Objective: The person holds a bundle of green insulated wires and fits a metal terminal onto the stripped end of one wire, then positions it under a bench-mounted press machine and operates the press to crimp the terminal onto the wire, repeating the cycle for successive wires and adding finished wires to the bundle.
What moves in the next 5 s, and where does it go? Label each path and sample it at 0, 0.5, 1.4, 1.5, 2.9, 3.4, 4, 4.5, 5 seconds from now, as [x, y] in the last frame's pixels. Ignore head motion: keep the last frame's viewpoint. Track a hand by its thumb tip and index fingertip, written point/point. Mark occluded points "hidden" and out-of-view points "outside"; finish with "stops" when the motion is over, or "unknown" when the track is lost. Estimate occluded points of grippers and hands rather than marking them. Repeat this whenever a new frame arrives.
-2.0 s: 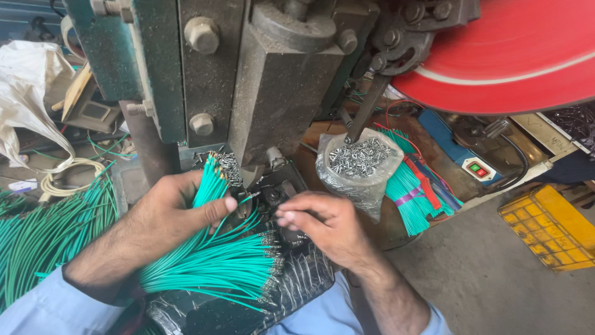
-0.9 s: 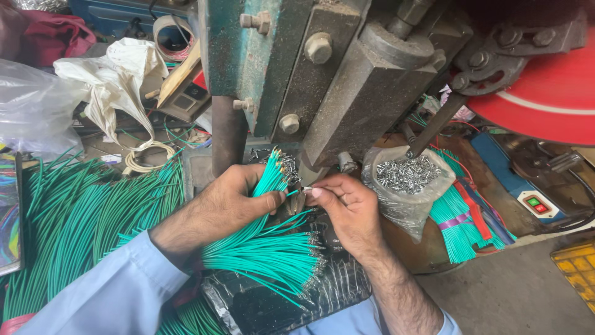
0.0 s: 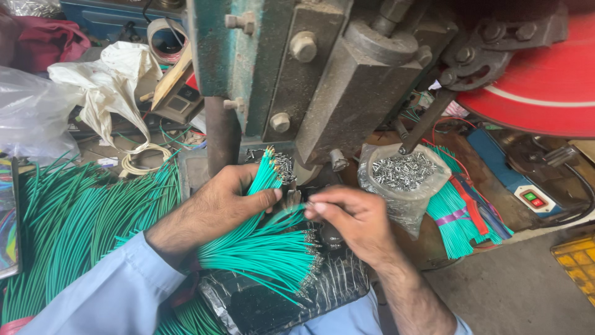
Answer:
left hand: [278, 195]/[280, 197] [280, 201]/[284, 200] [280, 201]/[285, 200] [281, 201]/[284, 201] [283, 204]/[287, 200] [282, 205]/[287, 199] [283, 203]/[287, 200] [287, 212]/[287, 205] [281, 196]/[283, 196]
right hand: [320, 207]/[312, 200] [333, 229]/[332, 226] [317, 192]/[312, 186] [313, 193]/[309, 186] [309, 199]/[306, 191] [308, 201]/[305, 192] [312, 197]/[308, 185] [311, 189]/[307, 186] [306, 190]/[303, 189]

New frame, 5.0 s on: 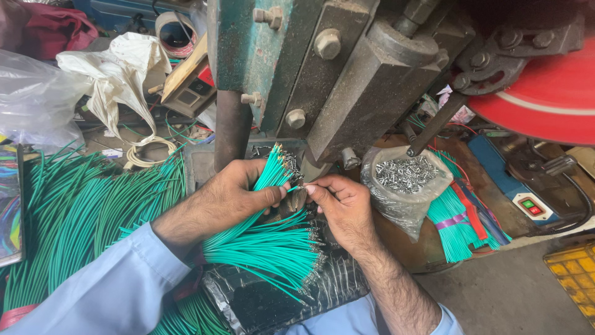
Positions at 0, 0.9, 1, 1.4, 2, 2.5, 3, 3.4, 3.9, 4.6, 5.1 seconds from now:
small metal terminal: [302, 187] [302, 187] [301, 187] [327, 190] [300, 187] hidden hidden hidden hidden hidden hidden
small metal terminal: hidden hidden hidden hidden hidden hidden [328, 198] [306, 187] [298, 188] stops
left hand: [287, 194]/[288, 194] [286, 194]/[288, 192] [287, 195]/[290, 192] [289, 204]/[288, 207] [283, 199]/[286, 199] [286, 193]/[275, 206] [287, 200]/[286, 200] [284, 196]/[286, 196] stops
right hand: [310, 189]/[307, 188] [310, 189]/[308, 188] [309, 189]/[307, 188] [334, 196]/[328, 190] [314, 204]/[303, 186] [339, 242]/[333, 228] [334, 200]/[327, 196] [314, 190]/[310, 183] [307, 192]/[303, 186] stops

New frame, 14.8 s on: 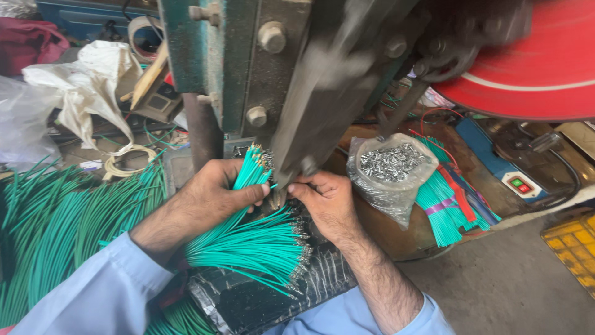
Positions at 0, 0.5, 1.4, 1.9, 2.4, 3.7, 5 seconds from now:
handful of small metal terminals: hidden hidden hidden hidden [391, 166] [325, 235] [325, 235]
right hand: [291, 187]/[287, 182] [301, 199]/[296, 190] [293, 215]/[293, 208] [334, 203]/[332, 197] [390, 170]/[387, 162] [343, 227]/[339, 215] [326, 198]/[322, 190]

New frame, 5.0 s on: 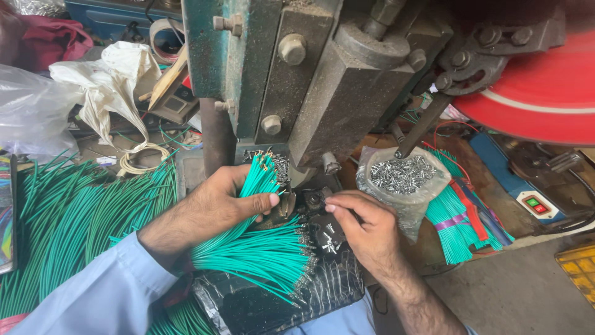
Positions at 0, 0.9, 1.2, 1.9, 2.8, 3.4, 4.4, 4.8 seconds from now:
small metal terminal: [326, 203] [288, 192] [289, 192] [288, 192] hidden hidden hidden hidden
small metal terminal: hidden hidden hidden hidden [322, 203] [288, 192] [300, 207] [302, 207]
small metal terminal: hidden hidden hidden hidden hidden hidden [331, 227] [318, 193]
right hand: [335, 207]/[330, 198] [299, 195]/[295, 189] [298, 195]/[295, 190] [296, 195]/[292, 191] [328, 207]/[323, 202] [297, 196]/[293, 191] [333, 230]/[331, 223] [323, 198]/[317, 192]

